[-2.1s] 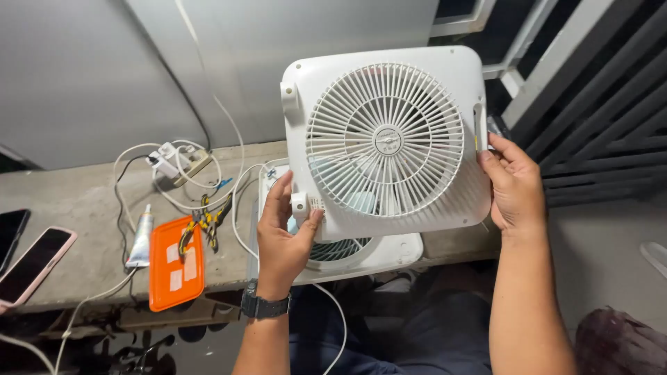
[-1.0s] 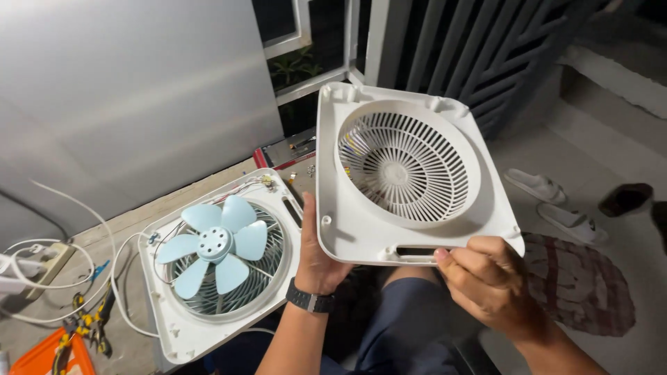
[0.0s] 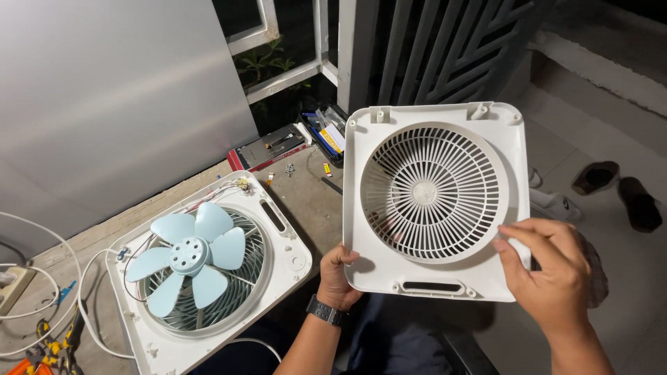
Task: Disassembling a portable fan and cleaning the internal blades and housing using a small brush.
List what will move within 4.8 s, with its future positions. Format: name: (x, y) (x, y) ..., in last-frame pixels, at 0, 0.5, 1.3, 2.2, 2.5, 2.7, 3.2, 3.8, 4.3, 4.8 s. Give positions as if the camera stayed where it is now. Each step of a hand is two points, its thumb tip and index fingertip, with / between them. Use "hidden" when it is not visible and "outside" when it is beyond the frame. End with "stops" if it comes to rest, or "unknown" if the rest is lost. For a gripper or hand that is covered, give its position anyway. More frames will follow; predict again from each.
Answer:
white fan cover with grille: (432, 200) (469, 211) (529, 256) (490, 252) (534, 269) (548, 261) (518, 234) (535, 283) (534, 299) (595, 351)
left hand: (357, 256)/(368, 233) (389, 248)/(403, 235) (399, 249)/(415, 256) (382, 274)/(389, 276) (390, 278)/(397, 282) (398, 282)/(403, 286) (398, 286)/(403, 287) (362, 306)/(365, 304) (363, 311)/(371, 309) (420, 353)/(420, 341)
right hand: (498, 238)/(505, 228) (533, 269)/(528, 247) (566, 293)/(565, 291) (527, 284)/(527, 283) (523, 301)/(528, 298) (533, 309)/(544, 305) (544, 302)/(546, 292) (523, 307)/(530, 308) (521, 320)/(533, 326) (448, 267)/(437, 256)

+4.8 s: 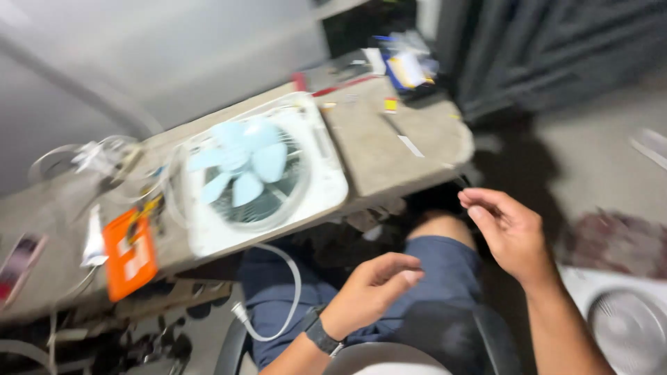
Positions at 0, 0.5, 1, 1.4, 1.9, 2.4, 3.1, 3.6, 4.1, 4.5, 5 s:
white charger with white cable: hidden (72, 135) (72, 135) (72, 135) (72, 135) (80, 135) outside outside (4, 212) outside outside
left hand: (415, 277)/(421, 268) (277, 265)/(286, 250) (111, 207)/(112, 202) (105, 167)/(84, 162) (100, 151)/(70, 143) (103, 147)/(83, 145) (91, 147)/(75, 145) (111, 144)/(94, 140) (132, 136)/(103, 136) (114, 133)/(86, 135) (114, 148)/(82, 147)
right hand: (474, 208)/(466, 195) (293, 228)/(279, 223) (176, 216)/(163, 218) (106, 147)/(97, 145) (86, 127)/(66, 111) (95, 138)/(73, 125) (21, 133)/outside outside (45, 205)/(40, 209) (35, 193)/(9, 205) (112, 162)/(96, 157)

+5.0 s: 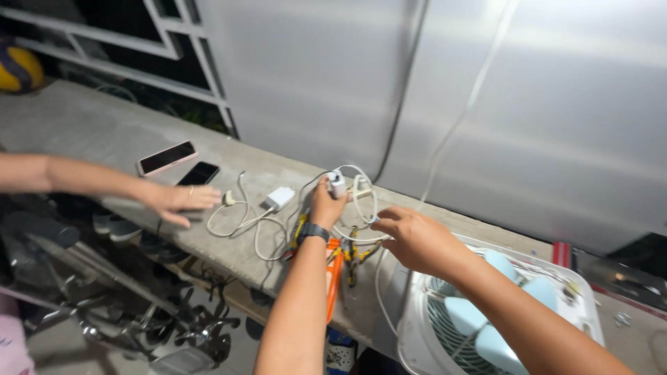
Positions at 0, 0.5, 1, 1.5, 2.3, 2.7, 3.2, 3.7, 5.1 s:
left hand: (349, 194)/(327, 175) (345, 193)/(327, 182) (345, 198)/(324, 184) (344, 202)/(318, 185) (409, 304)/(394, 269) (465, 354)/(461, 324) (480, 351)/(480, 339) (403, 341)/(388, 316) outside
right hand: (386, 244)/(376, 229) (451, 296)/(437, 277) (395, 289)/(384, 272) (385, 286)/(374, 271) outside outside outside outside outside

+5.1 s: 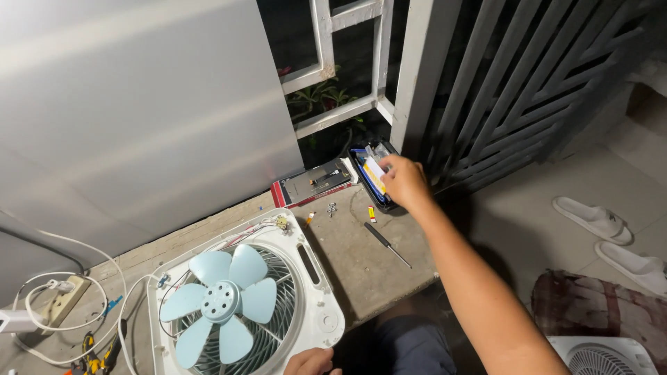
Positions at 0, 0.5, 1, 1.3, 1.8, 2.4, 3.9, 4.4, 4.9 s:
white fan body with blue blades: (238, 307) (238, 307) (238, 307) (238, 307) (238, 307) (256, 302) (233, 351) (327, 266) (244, 297)
white and yellow card: (376, 174) (391, 146) (385, 159) (378, 184) stops
right hand: (385, 177)/(379, 167) (402, 149)/(401, 145) (395, 164)/(397, 160) (365, 195)/(365, 187) (324, 267)/(322, 244) (320, 264)/(324, 238) (303, 283)/(298, 252) (395, 199)/(384, 182) (319, 243)/(318, 222)

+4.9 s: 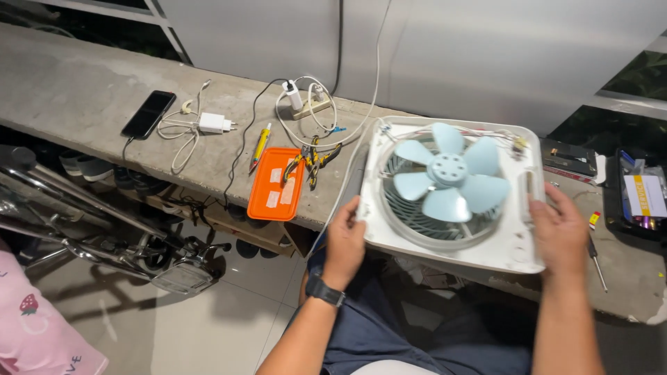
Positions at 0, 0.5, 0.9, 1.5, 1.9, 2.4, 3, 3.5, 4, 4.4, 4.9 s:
white fan body with blue blades: (448, 193) (412, 187) (419, 188) stops
black plastic tool box: (638, 195) (638, 195) (639, 198) (647, 211) (550, 235) (556, 246) (557, 240) (551, 227) (555, 232) (560, 235) (556, 245)
white and yellow card: (646, 195) (646, 195) (646, 195) (646, 195) (646, 195) (646, 195) (551, 269) (526, 257) (566, 247) (600, 238) (646, 227)
small yellow brush: hidden hidden hidden hidden hidden hidden hidden hidden (537, 231) (534, 228) (617, 233)
left hand: (363, 221)/(359, 198) (326, 209)/(324, 192) (346, 207)/(335, 191) (539, 287)/(550, 272) (540, 286)/(526, 251) (530, 281)/(515, 246) (523, 283)/(526, 245) (537, 280)/(527, 250) (531, 280)/(521, 246) (535, 275)/(534, 240) (534, 272)/(516, 243)
right hand: (531, 203)/(542, 186) (483, 213)/(489, 197) (662, 235)/outside outside (595, 289)/(592, 280) (591, 302)/(589, 296) (553, 263)/(584, 249) (529, 254)/(556, 222) (559, 256)/(544, 245) (527, 248)/(533, 257) (609, 230)/(608, 240)

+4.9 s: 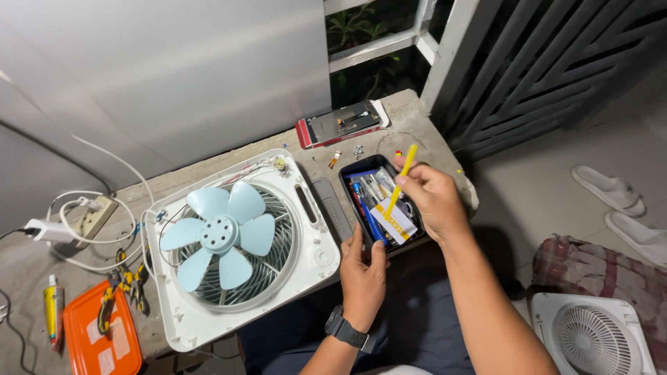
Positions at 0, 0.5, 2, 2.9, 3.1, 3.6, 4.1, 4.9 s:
white fan body with blue blades: (238, 248) (238, 248) (238, 248) (238, 248) (238, 248) (234, 248) (250, 246) (318, 256)
black plastic tool box: (382, 204) (378, 205) (418, 132) stops
small yellow brush: (401, 179) (424, 216) (421, 195) (428, 123) (379, 184) (349, 233) (366, 215) (457, 228)
black-handled screwdriver: (415, 195) (415, 195) (406, 183) (415, 124) hidden hidden hidden hidden
left hand: (378, 242)/(357, 222) (380, 247)/(357, 223) (417, 277)/(419, 263) (382, 288)/(387, 279) (363, 290)/(368, 276) (199, 330)/(182, 320) (208, 334)/(184, 321) (287, 341)/(277, 305)
right hand: (397, 178)/(401, 187) (409, 219)/(411, 219) (426, 205)/(425, 195) (419, 139)/(434, 138) (388, 202)/(380, 188) (333, 245)/(341, 243) (349, 223)/(342, 218) (432, 231)/(426, 224)

